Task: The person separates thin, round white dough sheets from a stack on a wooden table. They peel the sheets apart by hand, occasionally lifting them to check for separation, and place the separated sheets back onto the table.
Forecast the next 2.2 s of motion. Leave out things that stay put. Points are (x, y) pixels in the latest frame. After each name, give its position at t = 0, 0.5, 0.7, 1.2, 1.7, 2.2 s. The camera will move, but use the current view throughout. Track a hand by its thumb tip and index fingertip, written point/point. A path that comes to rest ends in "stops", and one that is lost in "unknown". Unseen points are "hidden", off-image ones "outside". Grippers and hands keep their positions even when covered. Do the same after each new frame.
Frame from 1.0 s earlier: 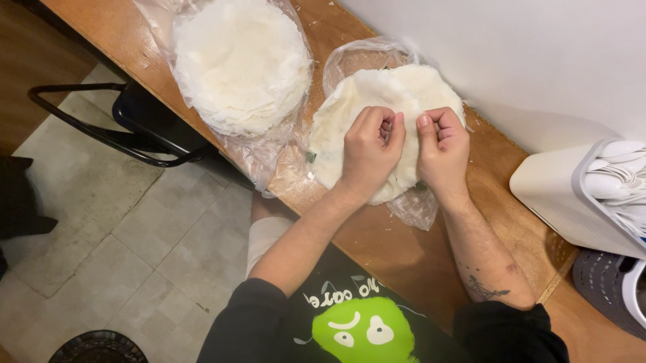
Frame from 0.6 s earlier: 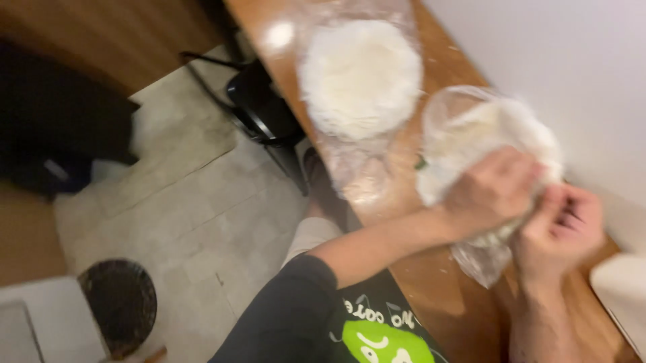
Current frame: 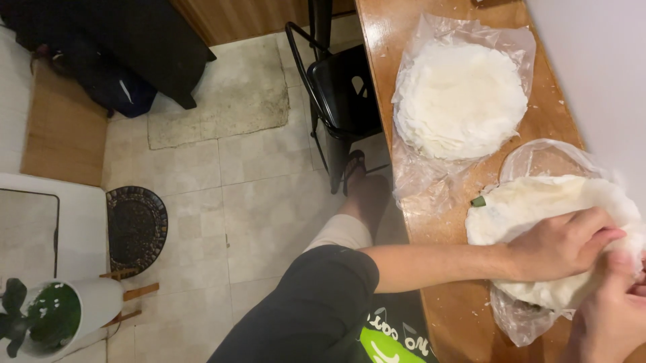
thin stack of round white dough sheets: (555, 238) (549, 239) (549, 240) (541, 232) (559, 230) (560, 230)
left hand: (616, 237)/(600, 240) (608, 245)/(592, 248) (604, 239)/(594, 240) (592, 246)/(601, 227) (592, 243)/(598, 240) (603, 240)/(606, 238)
right hand: (618, 248)/(626, 253) (611, 238)/(623, 256) (607, 237)/(614, 250) (617, 253)/(613, 247) (611, 249)/(618, 240) (604, 254)/(619, 245)

